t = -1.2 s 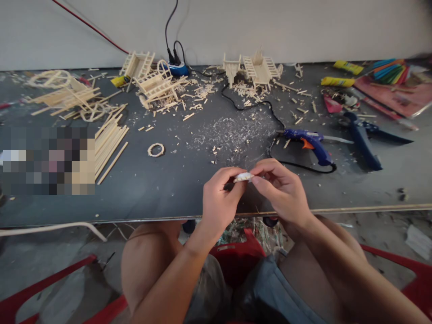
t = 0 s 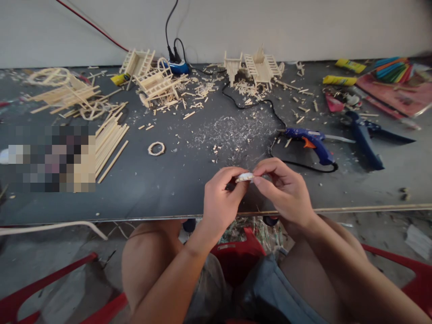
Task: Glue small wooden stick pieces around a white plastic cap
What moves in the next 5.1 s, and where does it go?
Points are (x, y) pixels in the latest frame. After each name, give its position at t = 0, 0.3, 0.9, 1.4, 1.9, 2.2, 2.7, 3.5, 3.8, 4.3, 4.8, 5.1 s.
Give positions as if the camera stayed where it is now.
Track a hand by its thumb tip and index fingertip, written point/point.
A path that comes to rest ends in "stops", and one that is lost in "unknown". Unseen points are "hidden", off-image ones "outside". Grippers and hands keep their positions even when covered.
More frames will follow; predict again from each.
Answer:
white plastic cap with wooden rim: (244, 177) (244, 177) (245, 177) (246, 174) (249, 176) (252, 178) (252, 179) (252, 179) (251, 177) (253, 178) stops
left hand: (246, 179)/(250, 176) (246, 179)/(251, 175) (246, 179)/(250, 176) (248, 177)/(250, 170) (250, 176)/(251, 167) (250, 176)/(254, 175) (250, 176)/(255, 174) (250, 177)/(255, 175) (249, 175)/(252, 171) (248, 173)/(256, 170) (248, 176)/(252, 170) (249, 178)/(249, 169)
right hand: (256, 180)/(255, 179) (256, 180)/(255, 179) (255, 182)/(255, 178) (252, 180)/(250, 173) (253, 179)/(253, 174) (253, 180)/(253, 173) (257, 178)/(256, 177) (257, 177)/(256, 179) (255, 178)/(254, 170) (256, 175)/(253, 169) (258, 176)/(257, 169) (258, 176)/(258, 170)

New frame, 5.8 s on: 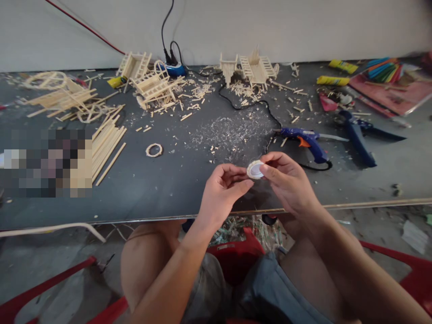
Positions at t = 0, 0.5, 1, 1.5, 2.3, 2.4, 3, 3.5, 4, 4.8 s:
white plastic cap with wooden rim: (255, 169) (250, 180) (257, 185) (254, 182) (248, 176) (249, 176) (249, 176) (250, 177) (247, 177) (227, 187)
blue hot glue gun: (304, 140) (304, 140) (310, 141) (318, 143) (301, 178) (299, 179) (300, 178) (302, 175) (325, 158) hidden
left hand: (253, 181)/(240, 173) (254, 178)/(246, 166) (262, 183)/(254, 168) (259, 178)/(251, 166) (252, 173)/(244, 163) (252, 173)/(244, 163) (252, 172)/(245, 163) (254, 173)/(245, 163) (251, 172)/(237, 158) (229, 182)/(213, 159)
right hand: (261, 166)/(263, 162) (274, 171)/(277, 165) unknown

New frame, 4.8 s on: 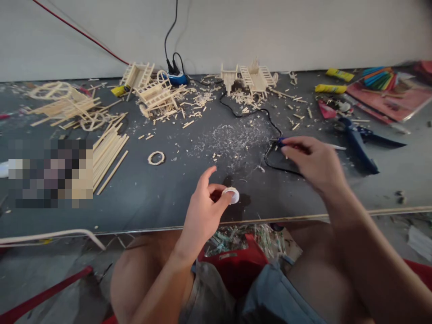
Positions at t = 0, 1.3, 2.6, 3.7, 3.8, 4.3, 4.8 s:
white plastic cap with wooden rim: (231, 195) (235, 190) (253, 190) stops
small wooden stick piece: hidden (241, 146) (261, 181) (256, 186) stops
left hand: (233, 191)/(217, 167) (236, 186)/(221, 165) (257, 185)/(246, 168) (247, 188)/(249, 181) stops

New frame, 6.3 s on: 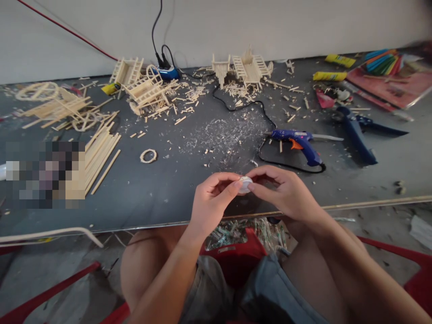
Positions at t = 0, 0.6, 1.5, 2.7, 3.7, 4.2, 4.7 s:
white plastic cap with wooden rim: (244, 184) (245, 187) (245, 189) (246, 186) (245, 188) (247, 187) (249, 176)
left hand: (241, 184)/(241, 181) (242, 185)/(243, 182) (241, 187)/(243, 186) (240, 190)/(245, 187) (240, 191)/(242, 179) (224, 178)/(221, 180) (222, 181)/(216, 184)
right hand: (248, 186)/(245, 181) (249, 190)/(244, 183) (249, 191)/(244, 186) (247, 194)/(244, 185) (248, 196)/(246, 187) (250, 191)/(248, 184) (252, 177)/(250, 171)

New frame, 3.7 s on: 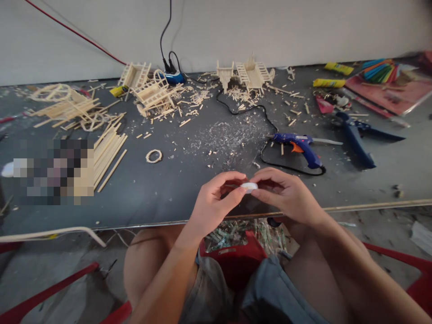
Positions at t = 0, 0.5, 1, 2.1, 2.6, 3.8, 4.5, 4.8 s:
white plastic cap with wooden rim: (249, 187) (250, 187) (252, 176) (257, 166) (259, 171) (255, 187) (234, 180) (232, 178)
blue hot glue gun: (296, 145) (296, 145) (296, 145) (296, 145) (296, 145) hidden (305, 148) (294, 170)
left hand: (244, 189)/(246, 178) (228, 177)/(226, 179) (226, 181)/(219, 183) (235, 171)/(233, 175) (261, 177)/(261, 171) (259, 185)/(260, 188) (239, 177)/(237, 181) (236, 174)/(235, 179)
right hand: (251, 195)/(249, 186) (253, 191)/(251, 184) (255, 177)/(253, 171) (262, 168)/(261, 164) (263, 174)/(263, 169) unknown

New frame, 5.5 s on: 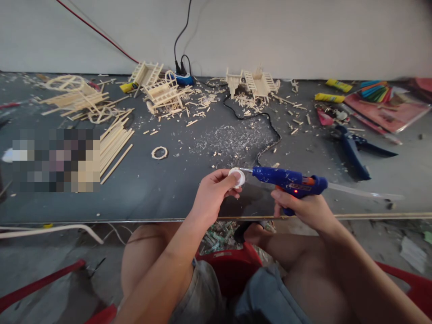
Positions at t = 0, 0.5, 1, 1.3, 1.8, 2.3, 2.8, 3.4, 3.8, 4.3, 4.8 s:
white plastic cap with wooden rim: (237, 177) (237, 177) (237, 178) (238, 181) (243, 197) (241, 198) (229, 181) (231, 171) (231, 171) (230, 172) (228, 174)
blue hot glue gun: (288, 183) (288, 183) (292, 181) (289, 157) (286, 152) stops
small wooden stick piece: hidden hidden hidden hidden hidden (215, 155) (229, 138) (243, 165) (241, 167) (238, 168) (237, 170)
left hand: (243, 174)/(240, 180) (242, 174)/(241, 180) (242, 174)/(241, 181) (243, 176)/(240, 186) (246, 193)/(245, 198) (243, 195)/(242, 200) (234, 178)/(233, 184) (234, 166)/(234, 170) (235, 167)/(235, 168) (233, 169)/(234, 171) (232, 171)/(229, 169)
right hand: (268, 193)/(276, 201) (268, 192)/(275, 199) (273, 190)/(279, 200) (283, 159)/(276, 164) (294, 147)/(294, 143) (219, 155)/(219, 157) (230, 140)/(230, 143) (244, 166)/(241, 165) (243, 167)/(241, 166) (242, 170)/(239, 168) (240, 172)/(239, 170)

